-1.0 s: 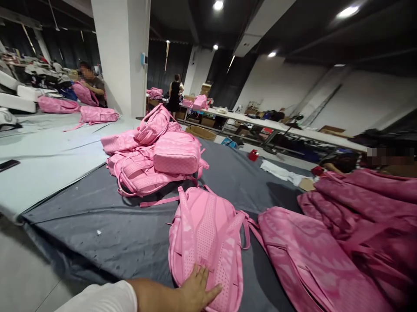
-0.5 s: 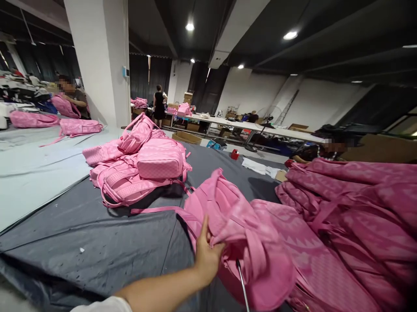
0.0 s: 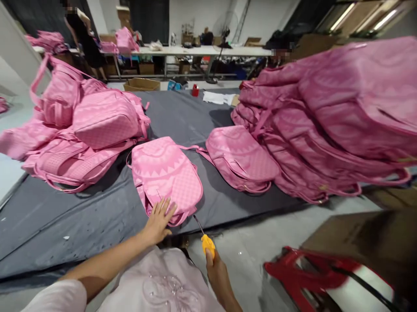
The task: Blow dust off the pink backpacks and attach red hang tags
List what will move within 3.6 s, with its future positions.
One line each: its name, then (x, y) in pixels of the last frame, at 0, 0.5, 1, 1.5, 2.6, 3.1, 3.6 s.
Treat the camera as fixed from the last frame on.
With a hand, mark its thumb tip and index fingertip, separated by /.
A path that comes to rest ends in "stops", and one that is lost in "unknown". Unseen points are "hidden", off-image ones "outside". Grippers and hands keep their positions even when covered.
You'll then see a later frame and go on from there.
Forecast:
pink patterned backpack: (166, 179) (174, 183) (183, 197) (171, 191) (159, 192) (168, 194) (169, 196)
yellow air blow gun: (208, 245) (213, 240) (198, 242) (185, 244) hidden (197, 231) (178, 224)
left hand: (171, 230)/(175, 206) (167, 169)/(165, 174) (199, 207)/(199, 210) (153, 177)/(146, 188) (150, 185)/(145, 195) (155, 181)/(149, 192) (150, 172)/(144, 183)
right hand: (209, 251)/(203, 251) (216, 243)/(206, 255) unknown

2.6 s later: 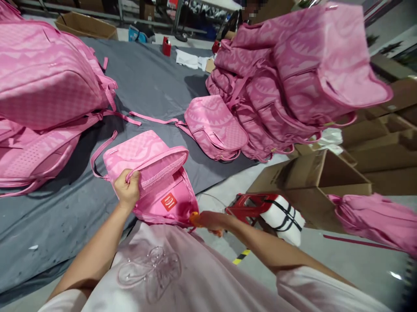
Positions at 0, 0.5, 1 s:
pink patterned backpack: (151, 178) (162, 177) (162, 178)
yellow air blow gun: hidden (189, 202) (171, 201)
left hand: (139, 171)/(135, 184) (146, 166)/(139, 179) (137, 156)/(130, 170)

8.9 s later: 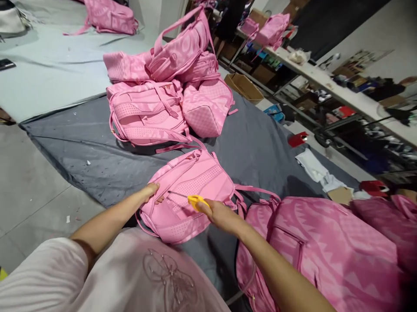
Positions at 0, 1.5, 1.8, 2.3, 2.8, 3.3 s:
yellow air blow gun: (197, 203) (268, 241) (241, 270) (186, 262) (187, 255) (190, 255)
left hand: (159, 183)/(162, 187) (188, 229)/(191, 220) (193, 232)/(194, 217) (162, 189)/(161, 193) (163, 186)/(164, 194) (160, 184)/(167, 193)
right hand: (201, 195)/(203, 197) (255, 248)/(255, 250) (241, 276)/(243, 278) (184, 268)/(186, 274) (182, 256)/(184, 263) (186, 262)/(185, 264)

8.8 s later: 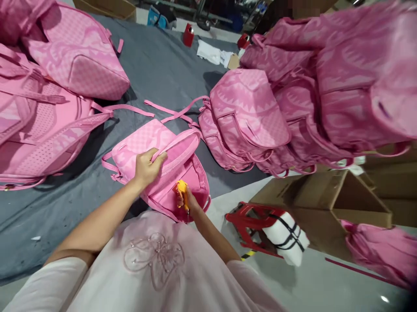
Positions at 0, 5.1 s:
pink patterned backpack: (163, 169) (285, 86)
pink patterned backpack: (39, 130) (197, 178)
yellow air blow gun: (182, 191) (208, 194)
left hand: (165, 152)/(161, 160) (180, 187)/(181, 175)
right hand: (190, 180)/(183, 194) (208, 202)/(211, 197)

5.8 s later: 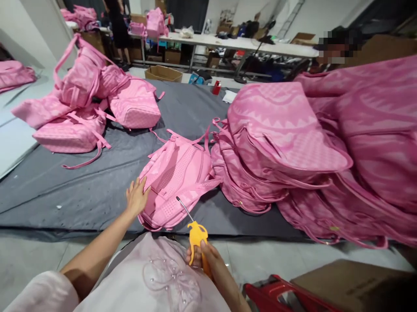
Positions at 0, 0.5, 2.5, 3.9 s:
pink patterned backpack: (175, 182) (171, 180) (171, 175) (173, 169)
yellow air blow gun: (197, 237) hidden (213, 211) (186, 223)
left hand: (150, 186)/(147, 177) (140, 184)/(150, 191) (178, 194)/(179, 186) (146, 171)/(159, 180)

